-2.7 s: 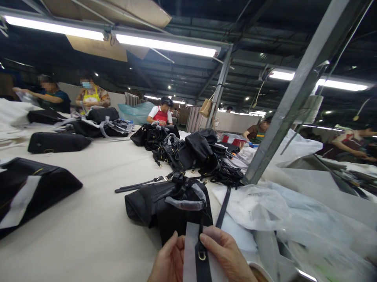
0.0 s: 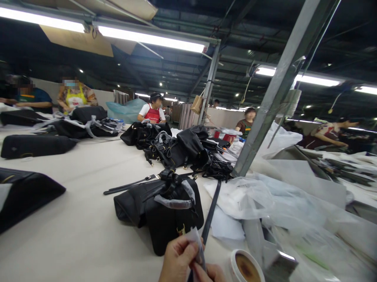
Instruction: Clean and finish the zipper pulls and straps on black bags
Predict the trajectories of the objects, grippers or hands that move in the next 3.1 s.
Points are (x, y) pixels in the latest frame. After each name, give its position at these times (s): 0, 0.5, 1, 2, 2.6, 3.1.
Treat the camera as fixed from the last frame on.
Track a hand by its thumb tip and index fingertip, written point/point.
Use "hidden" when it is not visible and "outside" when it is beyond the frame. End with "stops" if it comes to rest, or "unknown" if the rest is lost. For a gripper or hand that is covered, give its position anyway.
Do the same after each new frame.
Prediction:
translucent white wrapping paper strip: (197, 248) (186, 257) (191, 252) (188, 257) (183, 251) (185, 243)
left hand: (199, 241)/(201, 250) (195, 234)/(191, 254) (187, 236)/(185, 236) (186, 242)/(183, 251) (180, 236)/(186, 239) (184, 234)/(188, 233)

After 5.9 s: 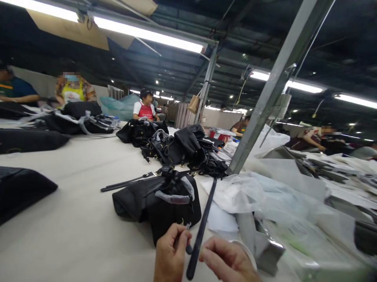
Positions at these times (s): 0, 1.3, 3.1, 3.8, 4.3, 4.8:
black handbag with wrapped handle: (162, 207) (164, 208) (153, 208) (154, 199) (157, 198) (157, 206)
translucent white wrapping paper strip: (186, 235) (176, 257) (174, 244) hidden hidden hidden
left hand: (187, 231)/(190, 239) (183, 236)/(179, 243) unknown
right hand: (195, 244)/(198, 263) (181, 233)/(184, 246) (175, 211)/(171, 193) (161, 153)/(157, 151) (167, 141)/(163, 133) (170, 156)/(165, 147)

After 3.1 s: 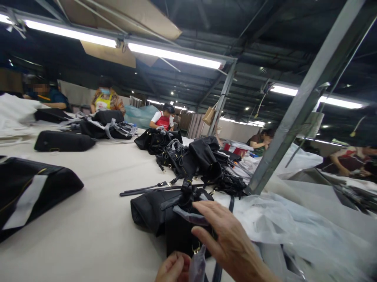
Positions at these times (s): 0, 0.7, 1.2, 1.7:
black handbag with wrapped handle: (176, 222) (177, 213) (179, 212) (179, 220)
right hand: (198, 229)/(192, 209) (185, 166)/(180, 164) (190, 155)/(188, 147) (193, 170)/(190, 160)

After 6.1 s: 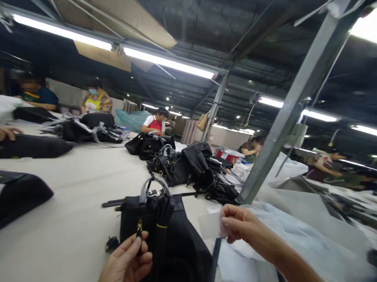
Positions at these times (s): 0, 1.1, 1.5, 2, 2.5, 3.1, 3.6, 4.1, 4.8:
black handbag with wrapped handle: (162, 239) (158, 234) (155, 233) (163, 233) (166, 233) (164, 234) (162, 232) stops
translucent white wrapping paper strip: (213, 226) (159, 270) (147, 270) (140, 269) (137, 264) (136, 270) (132, 269) (133, 270) (131, 267)
left hand: (148, 241)/(144, 233) (140, 252)/(139, 252) (139, 255)/(134, 264) (143, 248)/(137, 261) (143, 247)/(134, 260) (143, 248)/(141, 247) (142, 250)/(136, 258) (141, 248)/(134, 258) (142, 248)/(130, 259)
right hand: (220, 221)/(224, 225) (164, 245)/(155, 243) (154, 251)/(149, 249) (145, 254)/(148, 249) (142, 245)/(141, 260) (143, 245)/(140, 252) (141, 241)/(137, 251) (146, 231)/(144, 260) (139, 238)/(136, 249)

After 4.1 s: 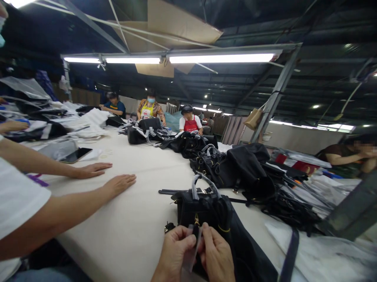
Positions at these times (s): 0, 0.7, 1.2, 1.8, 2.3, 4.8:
translucent white wrapping paper strip: (193, 251) (191, 248) (191, 245) (195, 236) (192, 244) hidden
left hand: (200, 235)/(193, 241) (200, 235)/(189, 241) (198, 228)/(190, 243) (189, 238)/(199, 236) (193, 234)/(197, 234) unknown
right hand: (202, 222)/(201, 247) (196, 226)/(192, 235) (195, 225)/(191, 234) (194, 225)/(195, 240) (196, 222)/(194, 238) outside

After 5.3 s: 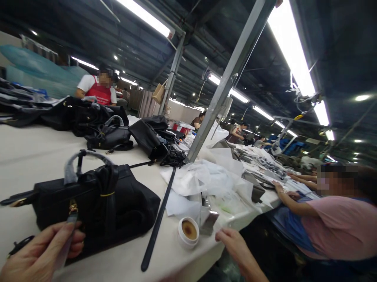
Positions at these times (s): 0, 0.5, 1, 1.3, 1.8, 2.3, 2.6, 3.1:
translucent white wrapping paper strip: hidden (65, 236) (67, 232) (67, 237) (68, 235) (65, 236) (64, 243) (59, 265)
right hand: (221, 232)/(225, 243) (51, 268)/(68, 277) (79, 219)/(86, 230) (81, 219)/(86, 230) (86, 221)/(84, 236) (78, 223)/(82, 231) (62, 224)/(72, 240) (56, 230)/(73, 236)

